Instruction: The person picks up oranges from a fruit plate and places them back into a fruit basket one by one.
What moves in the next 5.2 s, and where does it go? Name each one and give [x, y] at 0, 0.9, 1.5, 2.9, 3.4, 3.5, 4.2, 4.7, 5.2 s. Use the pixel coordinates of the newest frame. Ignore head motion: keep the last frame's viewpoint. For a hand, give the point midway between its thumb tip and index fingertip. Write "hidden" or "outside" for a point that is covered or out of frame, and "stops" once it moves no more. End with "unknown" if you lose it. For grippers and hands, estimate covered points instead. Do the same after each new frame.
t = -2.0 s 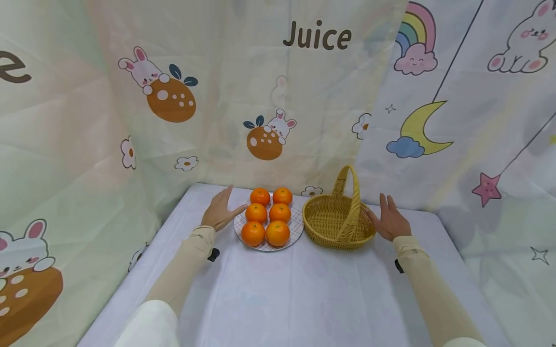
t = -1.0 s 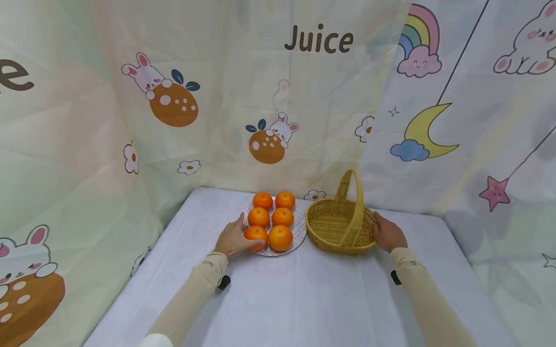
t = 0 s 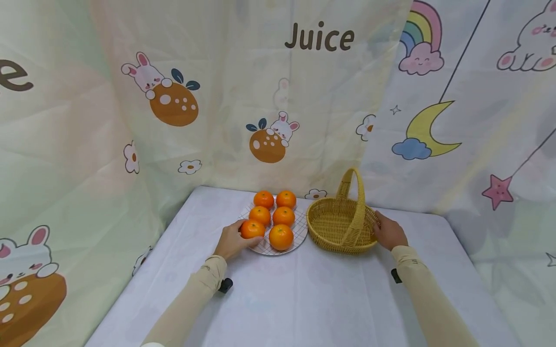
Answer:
orange: [253, 231] [286, 210] [314, 208] [355, 221] [360, 228] [360, 228] [362, 235] stops
left hand: [257, 230] [290, 208] [320, 206] [357, 220] [361, 222] [363, 224] [368, 233] [366, 231] [364, 225]

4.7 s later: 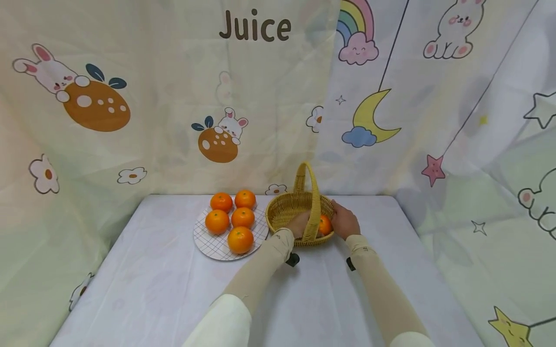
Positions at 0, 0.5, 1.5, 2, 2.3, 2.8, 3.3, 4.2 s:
left hand: [323, 222] [321, 216] [273, 210] [253, 220] [249, 224] [249, 231] [251, 236] [251, 230]

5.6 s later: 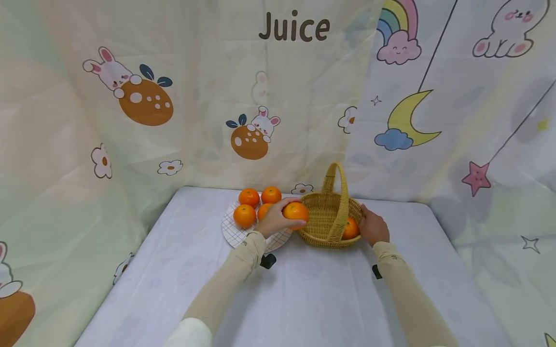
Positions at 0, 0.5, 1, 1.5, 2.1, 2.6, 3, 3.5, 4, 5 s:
orange: [295, 214] [310, 216] [319, 219] [321, 221] [324, 224] [326, 225] [325, 225] [325, 226] [318, 227] [318, 227]
left hand: [305, 210] [321, 214] [329, 217] [330, 221] [331, 226] [332, 227] [331, 227] [331, 226] [326, 219] [287, 203]

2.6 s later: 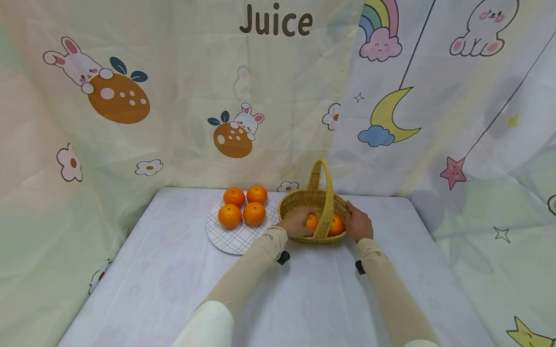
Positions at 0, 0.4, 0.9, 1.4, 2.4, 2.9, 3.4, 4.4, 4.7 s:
left hand: [318, 224] [317, 224] [317, 223] [312, 217] [272, 201] [261, 201] [261, 201] [267, 213] [267, 213]

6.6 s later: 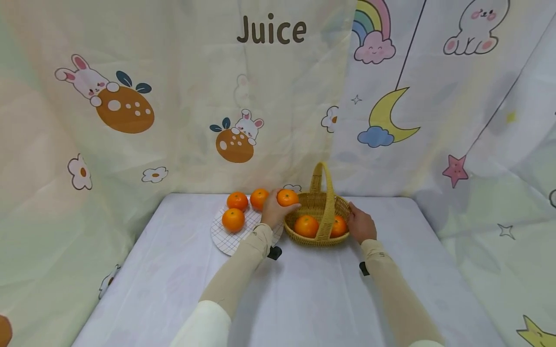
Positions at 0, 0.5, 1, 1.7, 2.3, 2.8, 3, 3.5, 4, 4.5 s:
orange: [287, 199] [293, 197] [307, 195] [325, 194] [328, 197] [326, 197] [327, 198] [330, 201] [330, 203] [329, 206]
left hand: [293, 197] [298, 194] [313, 193] [331, 194] [332, 195] [331, 196] [331, 196] [335, 201] [333, 203] [329, 203]

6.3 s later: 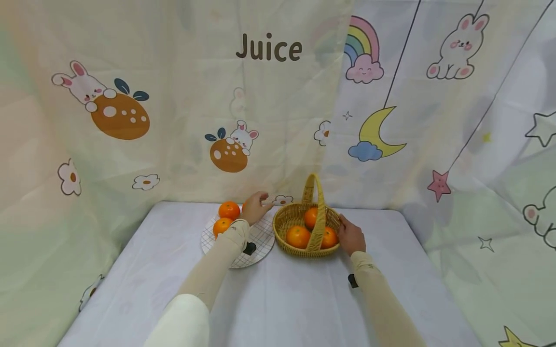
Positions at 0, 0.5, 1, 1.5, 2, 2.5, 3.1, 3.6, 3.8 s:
orange: [222, 228] [222, 228] [222, 228] [222, 228] [222, 228] [225, 229] [224, 228] [221, 222] [220, 216]
left hand: [273, 199] [252, 200] [239, 203] [234, 207] [229, 214] [228, 222] [227, 226] [224, 220] [225, 214]

